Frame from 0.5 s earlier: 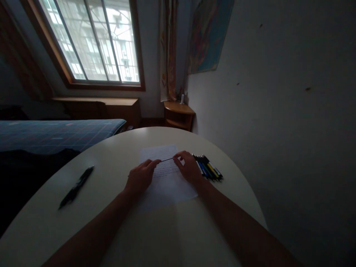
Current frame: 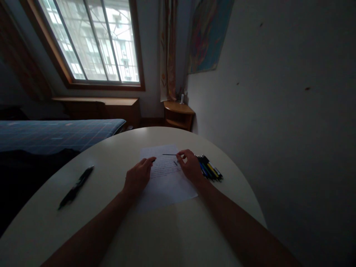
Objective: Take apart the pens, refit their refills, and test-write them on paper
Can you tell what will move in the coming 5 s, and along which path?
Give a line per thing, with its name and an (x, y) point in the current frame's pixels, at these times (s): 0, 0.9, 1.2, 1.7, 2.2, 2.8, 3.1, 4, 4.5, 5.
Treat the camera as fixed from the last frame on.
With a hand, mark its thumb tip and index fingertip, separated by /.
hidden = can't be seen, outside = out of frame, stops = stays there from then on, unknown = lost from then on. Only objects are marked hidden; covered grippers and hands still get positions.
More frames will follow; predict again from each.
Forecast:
dark green pen barrel: (141, 167) (141, 167) (142, 167) (142, 167) (146, 168) (149, 167) (153, 165) (152, 161) (147, 160) (148, 161)
thin pen refill: (170, 154) (170, 160) stops
left hand: (151, 164)/(155, 159) (151, 165)/(155, 159) (151, 164)/(155, 159) (152, 165)/(156, 159) (155, 166)/(157, 162) (159, 171)/(164, 168) (156, 170)/(164, 171) (155, 169)/(162, 171) (154, 166)/(159, 165) (154, 166)/(159, 165)
right hand: (178, 155)/(178, 156) (176, 163)/(177, 163) (175, 164)/(177, 164) (176, 164)/(177, 164) (172, 165)/(171, 165) (165, 173)/(164, 169) (164, 176)/(163, 173) (164, 175)/(163, 174) (169, 167)/(169, 168) (172, 167)/(173, 167)

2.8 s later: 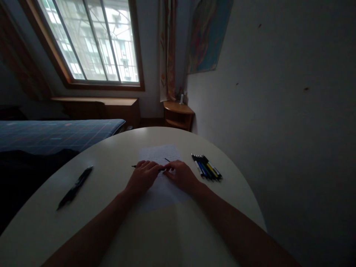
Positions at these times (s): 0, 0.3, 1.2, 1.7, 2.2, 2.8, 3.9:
dark green pen barrel: (149, 168) (152, 165) (151, 162) (146, 161) (147, 161) (147, 161) (157, 164)
left hand: (159, 171)/(163, 168) (156, 170)/(164, 171) (155, 169)/(162, 171) (153, 166)/(158, 165) (154, 166)/(159, 165) (153, 166)/(159, 165) (156, 167)/(158, 162)
right hand: (165, 173)/(163, 170) (164, 176)/(163, 173) (163, 175)/(162, 174) (168, 167)/(169, 168) (171, 167)/(173, 167) (172, 167)/(174, 166) (171, 160)/(171, 159)

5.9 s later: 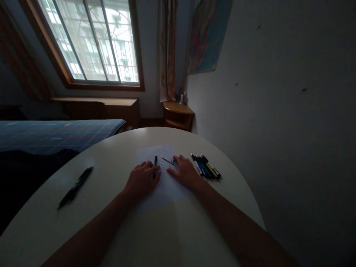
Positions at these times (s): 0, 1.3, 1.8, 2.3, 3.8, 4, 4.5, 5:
left hand: (159, 173)/(160, 167) (151, 170)/(151, 161) (150, 170)/(151, 161) (151, 170)/(153, 160) (149, 167)/(153, 163) (150, 167)/(154, 164) stops
right hand: (168, 170)/(173, 157) (168, 171)/(176, 157) (169, 171)/(176, 157) (168, 171)/(176, 157) (171, 167)/(170, 165) (170, 168)/(169, 163) (169, 169)/(168, 168) (170, 164)/(170, 164)

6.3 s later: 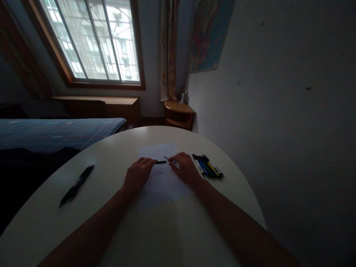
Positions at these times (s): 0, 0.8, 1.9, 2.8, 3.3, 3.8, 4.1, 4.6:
left hand: (151, 165)/(157, 161) (153, 166)/(158, 162) (154, 166)/(160, 162) (156, 165)/(160, 159) (155, 164)/(157, 152) (155, 163)/(159, 158) stops
right hand: (170, 163)/(168, 161) (171, 162)/(168, 160) (169, 162)/(169, 160) (167, 165)/(163, 155) (173, 161)/(170, 158) (175, 164)/(174, 161) stops

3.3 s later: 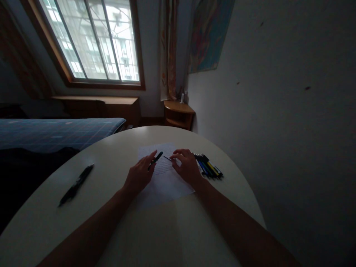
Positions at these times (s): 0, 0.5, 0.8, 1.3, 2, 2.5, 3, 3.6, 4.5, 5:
dark green pen barrel: (154, 162) (153, 162) (153, 162) (152, 162) (150, 160) (150, 160) (150, 160) (152, 160) (145, 159) (149, 160)
left hand: (154, 164)/(156, 152) (154, 163)/(158, 158) (154, 163)/(157, 158) (152, 164)/(157, 158) (150, 163)/(154, 158) (149, 163)/(153, 158) (150, 162)/(153, 157) (152, 162)/(154, 159) (145, 161)/(148, 158) (149, 162)/(153, 159)

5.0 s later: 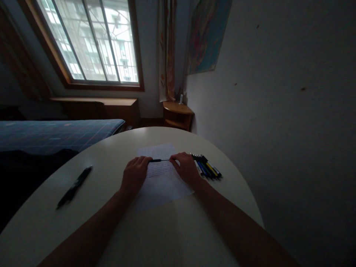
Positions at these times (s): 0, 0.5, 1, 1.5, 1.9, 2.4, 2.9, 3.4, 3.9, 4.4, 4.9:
dark green pen barrel: (148, 161) (151, 162) (150, 161) (153, 163) (152, 162) (153, 163) (153, 164) (154, 164) (155, 163) (157, 164) (158, 166)
left hand: (148, 163)/(152, 160) (149, 164)/(154, 161) (149, 164)/(153, 160) (152, 165)/(156, 162) (152, 165)/(155, 162) (152, 165)/(156, 162) (152, 166)/(157, 162) (153, 167)/(158, 162) (155, 166)/(158, 161) (156, 168)/(160, 162) (157, 169)/(161, 163)

